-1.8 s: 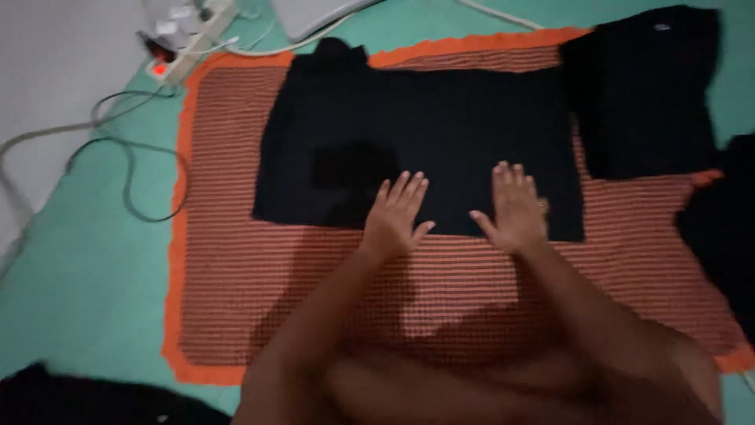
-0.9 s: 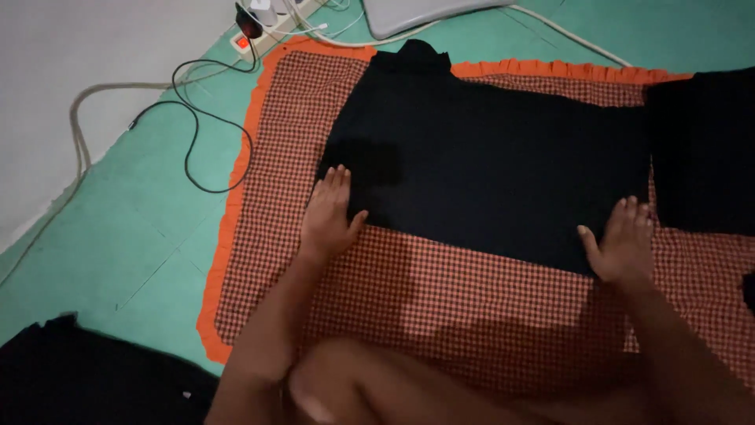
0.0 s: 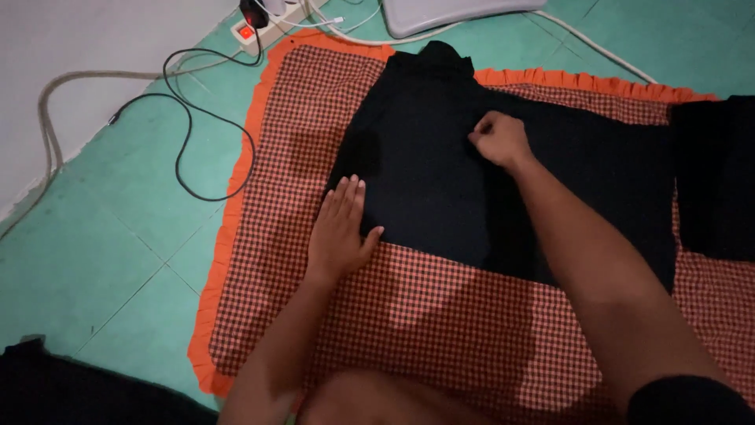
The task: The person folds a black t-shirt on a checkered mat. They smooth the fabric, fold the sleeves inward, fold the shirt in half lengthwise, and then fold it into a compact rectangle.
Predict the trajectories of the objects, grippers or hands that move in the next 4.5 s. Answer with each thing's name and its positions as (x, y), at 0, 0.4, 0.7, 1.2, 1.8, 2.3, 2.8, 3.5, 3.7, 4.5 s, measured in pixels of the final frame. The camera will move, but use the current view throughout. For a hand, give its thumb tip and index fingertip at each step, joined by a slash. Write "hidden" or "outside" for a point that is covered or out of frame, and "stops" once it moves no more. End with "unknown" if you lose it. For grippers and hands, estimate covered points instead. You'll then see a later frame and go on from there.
left hand: (382, 228)/(362, 185) (381, 228)/(361, 187) (380, 230)/(360, 187) (379, 227)/(355, 184) (378, 228)/(352, 186) (378, 225)/(351, 184) (374, 224)/(349, 190) (369, 220)/(347, 190) (370, 219)/(348, 188) (366, 224)/(362, 200)
right hand: (473, 137)/(476, 131) (409, 174)/(391, 151) (446, 126)/(450, 96) (393, 141)/(382, 107) (407, 157)/(387, 131) (405, 162)/(390, 128) (389, 149)/(378, 130) (410, 113)/(421, 86) (410, 123)/(420, 97) (394, 150)/(391, 147)

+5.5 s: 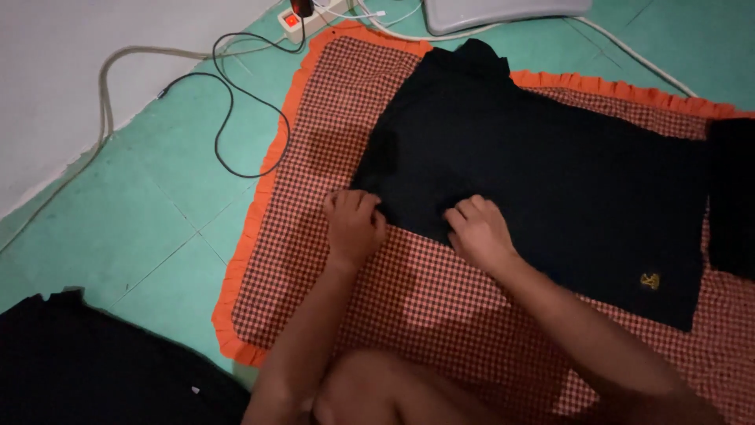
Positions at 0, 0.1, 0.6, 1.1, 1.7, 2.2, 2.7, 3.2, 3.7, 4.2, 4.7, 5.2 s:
left hand: (372, 209)/(378, 201) (369, 208)/(376, 201) (371, 210)/(374, 198) (384, 208)/(385, 172) (382, 209)/(382, 174) (412, 185)/(402, 152) (402, 154)/(387, 115) (434, 133)/(441, 97) (516, 119)/(544, 93) (508, 79)/(498, 73) (603, 142)/(607, 130) (533, 110)/(526, 89)
right hand: (453, 235)/(450, 219) (453, 236)/(449, 222) (453, 218)/(451, 214) (486, 186)/(481, 171) (430, 213)/(438, 175) (407, 223)/(416, 175) (403, 226)/(419, 174) (406, 224)/(423, 175) (562, 175)/(577, 140) (660, 169)/(690, 147) (637, 158)/(645, 126) (666, 156)/(675, 127)

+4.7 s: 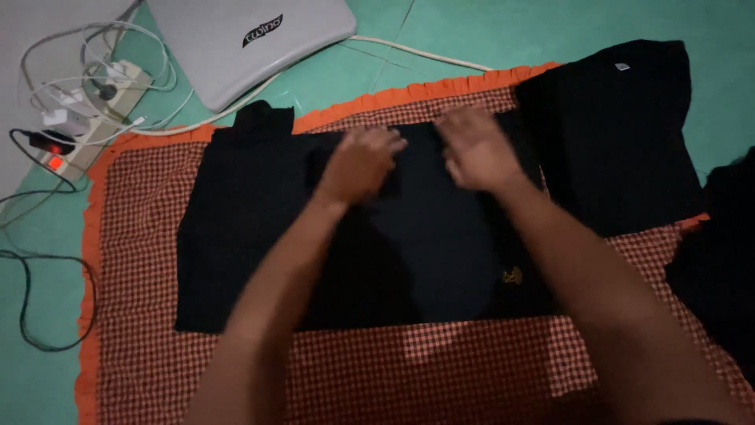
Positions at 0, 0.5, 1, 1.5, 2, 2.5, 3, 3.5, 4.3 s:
black t-shirt with a small yellow logo: (368, 224) (368, 224) (369, 229) (371, 255) (368, 264) (364, 270) stops
left hand: (399, 159)/(402, 143) (337, 145)/(320, 129) (278, 153)/(288, 140) (242, 215)/(256, 185) (246, 297)/(244, 278) (245, 292)/(251, 286) (230, 287)/(238, 288) (325, 277)/(328, 277) (320, 286)/(320, 289)
right hand: (447, 155)/(437, 124) (482, 135)/(476, 106) (499, 130)/(490, 121) (516, 174)/(512, 168) (533, 230)/(525, 218) (552, 230)/(545, 232) (549, 230)/(540, 230) (542, 257)/(541, 245) (542, 258)/(542, 255)

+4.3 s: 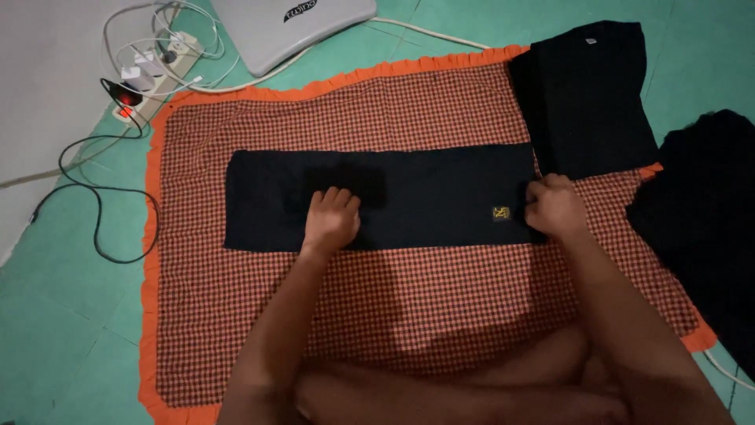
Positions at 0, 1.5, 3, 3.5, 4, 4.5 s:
left hand: (352, 207)/(352, 209) (238, 178)/(236, 166) (237, 176)/(224, 184) (279, 255)/(275, 242) (263, 244)/(268, 249) (258, 251)/(261, 243)
right hand: (532, 200)/(532, 198) (267, 195)/(281, 170) (297, 247)/(317, 229) (287, 259)/(299, 237) (312, 242)/(320, 238) (304, 251)/(311, 233)

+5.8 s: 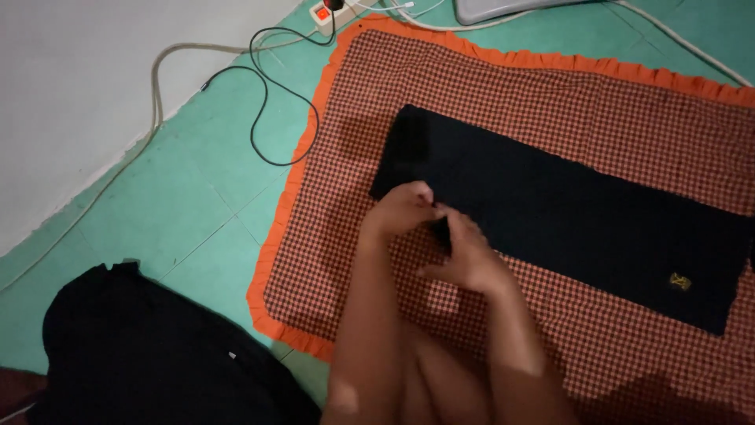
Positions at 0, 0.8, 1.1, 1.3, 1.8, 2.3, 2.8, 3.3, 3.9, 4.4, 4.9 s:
left hand: (442, 208)/(434, 202) (388, 181)/(390, 165) (401, 172)/(406, 151) (402, 147)/(406, 135) (398, 133)/(400, 111) (398, 186)/(375, 178) (391, 203)/(382, 208) (502, 212)/(511, 202) (499, 202)/(508, 203) (500, 209)/(503, 210) (589, 216)/(584, 172)
right hand: (419, 271)/(434, 211) (435, 224)/(436, 215) (425, 232)/(421, 221) (422, 238)/(414, 227) (409, 248)/(399, 241) (464, 235)/(476, 245) (482, 251)/(488, 258) (689, 282)/(698, 265) (707, 268)/(709, 261) (692, 280)/(704, 270) (600, 220)/(646, 179)

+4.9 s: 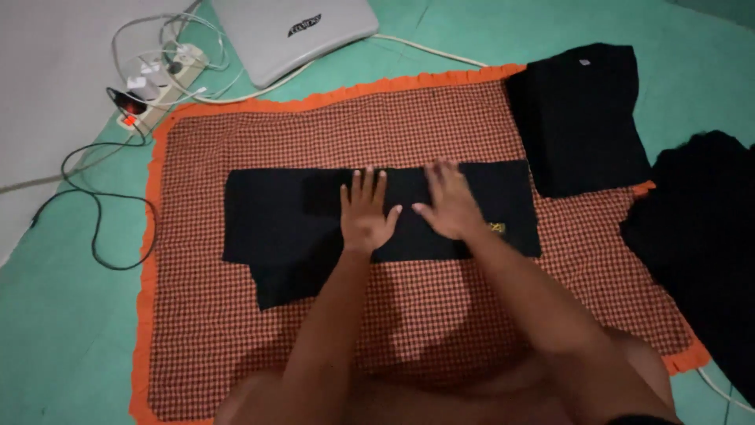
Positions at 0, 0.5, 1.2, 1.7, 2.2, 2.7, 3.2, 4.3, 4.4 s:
left hand: (400, 207)/(382, 175) (409, 220)/(394, 203) (401, 221)/(396, 225) (418, 229)/(416, 223) (421, 225)/(413, 228) (425, 212)/(414, 178) (324, 191)/(304, 166) (375, 226)/(352, 191) (376, 226)/(352, 192)
right hand: (415, 206)/(428, 163) (473, 204)/(486, 186) (521, 223)/(526, 215) (524, 230)/(523, 215) (537, 231)/(529, 223) (444, 214)/(460, 168) (461, 220)/(496, 172) (435, 212)/(459, 169) (463, 207)/(495, 167)

